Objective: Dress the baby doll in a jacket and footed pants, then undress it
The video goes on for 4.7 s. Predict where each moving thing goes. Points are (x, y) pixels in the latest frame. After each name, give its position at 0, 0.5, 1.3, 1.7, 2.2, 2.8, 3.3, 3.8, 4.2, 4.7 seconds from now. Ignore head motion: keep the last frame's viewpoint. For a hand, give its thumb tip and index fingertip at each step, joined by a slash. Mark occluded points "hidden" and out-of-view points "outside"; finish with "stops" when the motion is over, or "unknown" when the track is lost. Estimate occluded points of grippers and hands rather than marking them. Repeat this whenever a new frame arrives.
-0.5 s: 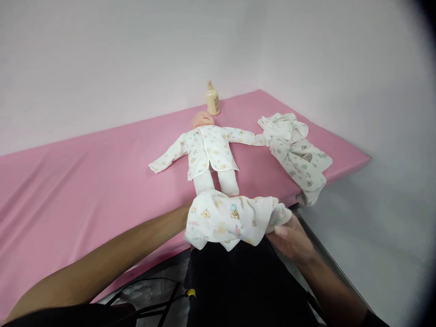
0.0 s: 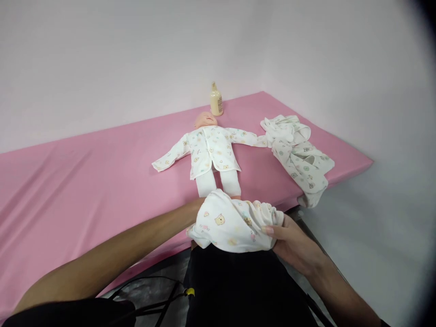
white printed baby pants: (233, 224) (232, 218) (226, 226) (228, 223) (220, 229) (223, 227) (232, 228) (234, 226) (237, 220) (238, 216)
right hand: (261, 227)/(250, 214) (261, 214)/(249, 200) (239, 214)/(230, 200) (232, 216)/(229, 192) (225, 221)/(224, 204) (227, 232)/(226, 228) (252, 211)/(248, 206) (258, 203)/(250, 196) (256, 210)/(253, 195) (255, 203)/(249, 189)

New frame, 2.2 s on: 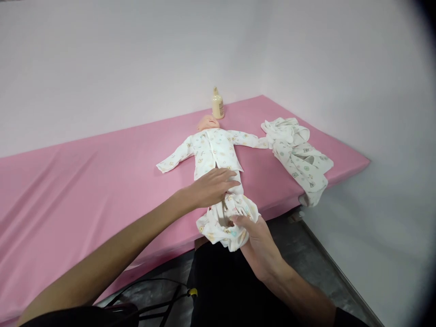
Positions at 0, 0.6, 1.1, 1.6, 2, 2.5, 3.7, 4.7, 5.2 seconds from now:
white printed baby pants: (228, 223) (230, 222) (237, 223) (240, 222) (243, 215) (244, 212) (238, 205) (238, 208) (240, 215)
left hand: (224, 190)/(240, 187) (231, 182)/(246, 177) (229, 185)/(244, 180) (230, 193)/(246, 189) (236, 191)/(246, 188) (239, 188)/(248, 186) (230, 179)/(232, 168) (245, 187)/(242, 178) (255, 203)/(252, 190)
right hand: (232, 215)/(230, 200) (234, 227)/(232, 224) (256, 207)/(253, 203) (262, 200)/(254, 194) (261, 205)/(257, 192) (259, 199)/(253, 186) unknown

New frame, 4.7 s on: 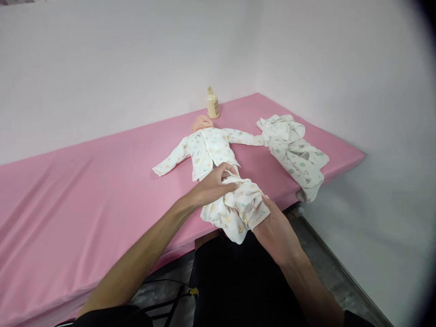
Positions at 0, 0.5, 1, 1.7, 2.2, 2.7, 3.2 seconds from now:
left hand: (241, 186)/(238, 177) (251, 201)/(248, 188) (228, 187)/(234, 177) (220, 187)/(224, 179) (210, 187)/(214, 179) (201, 191)/(198, 188) (197, 180)/(194, 177)

